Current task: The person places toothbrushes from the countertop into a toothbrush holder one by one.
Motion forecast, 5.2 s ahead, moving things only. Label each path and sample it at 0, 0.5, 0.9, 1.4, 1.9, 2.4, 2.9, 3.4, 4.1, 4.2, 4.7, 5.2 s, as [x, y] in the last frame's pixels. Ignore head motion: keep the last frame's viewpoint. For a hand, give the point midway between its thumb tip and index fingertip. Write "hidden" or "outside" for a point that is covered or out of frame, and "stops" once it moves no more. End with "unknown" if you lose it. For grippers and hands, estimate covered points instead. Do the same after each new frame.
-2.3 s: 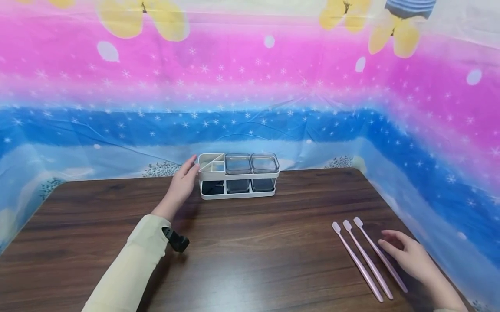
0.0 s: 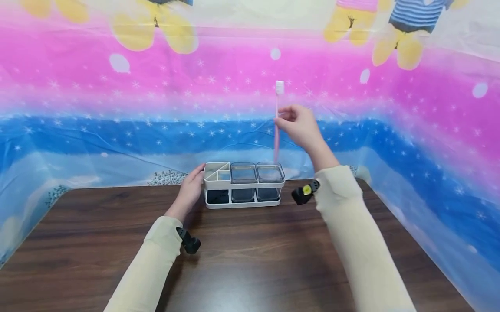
pink toothbrush: [277, 124] [233, 138] [225, 159] [221, 170] stops
right hand: [270, 120] [229, 134] [220, 154] [216, 165] [215, 167] [215, 167] [233, 158] [317, 171] [368, 232] [364, 236] [356, 244] [353, 248]

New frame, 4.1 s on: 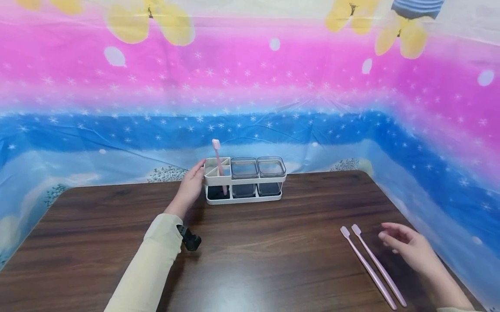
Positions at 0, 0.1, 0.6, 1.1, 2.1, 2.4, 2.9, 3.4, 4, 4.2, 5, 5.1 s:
pink toothbrush: [380, 265] [380, 265] [380, 265] [381, 265] [383, 267] [383, 245] [335, 173] [284, 128] [243, 135] [237, 141] [229, 168] [228, 169]
right hand: [369, 226] [365, 230] [357, 238] [354, 242] [356, 242] [358, 223] [321, 158] [274, 120] [239, 125] [234, 131] [226, 157] [225, 159]

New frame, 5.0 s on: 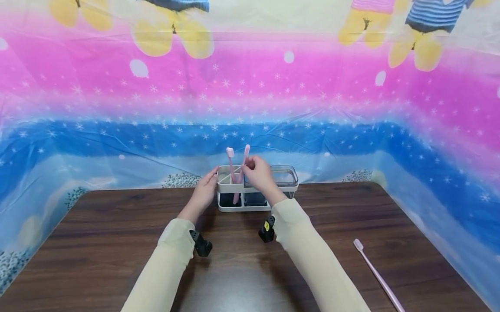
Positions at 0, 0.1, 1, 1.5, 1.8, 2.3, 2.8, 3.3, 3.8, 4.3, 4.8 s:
pink toothbrush: [380, 279] [380, 279] [380, 279] [380, 279] [380, 279] [380, 279] [380, 279] [383, 283] [383, 283] [381, 284] [360, 250]
right hand: [239, 164] [238, 166] [237, 166] [265, 158] [310, 160] [361, 207] [365, 241] [358, 255] [358, 259] [358, 258] [340, 228]

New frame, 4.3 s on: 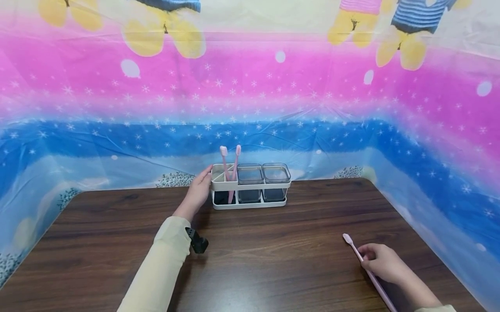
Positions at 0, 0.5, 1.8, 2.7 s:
pink toothbrush: [372, 276] [351, 243] [243, 149] [235, 174]
right hand: [350, 252] [332, 223] [240, 143] [230, 166]

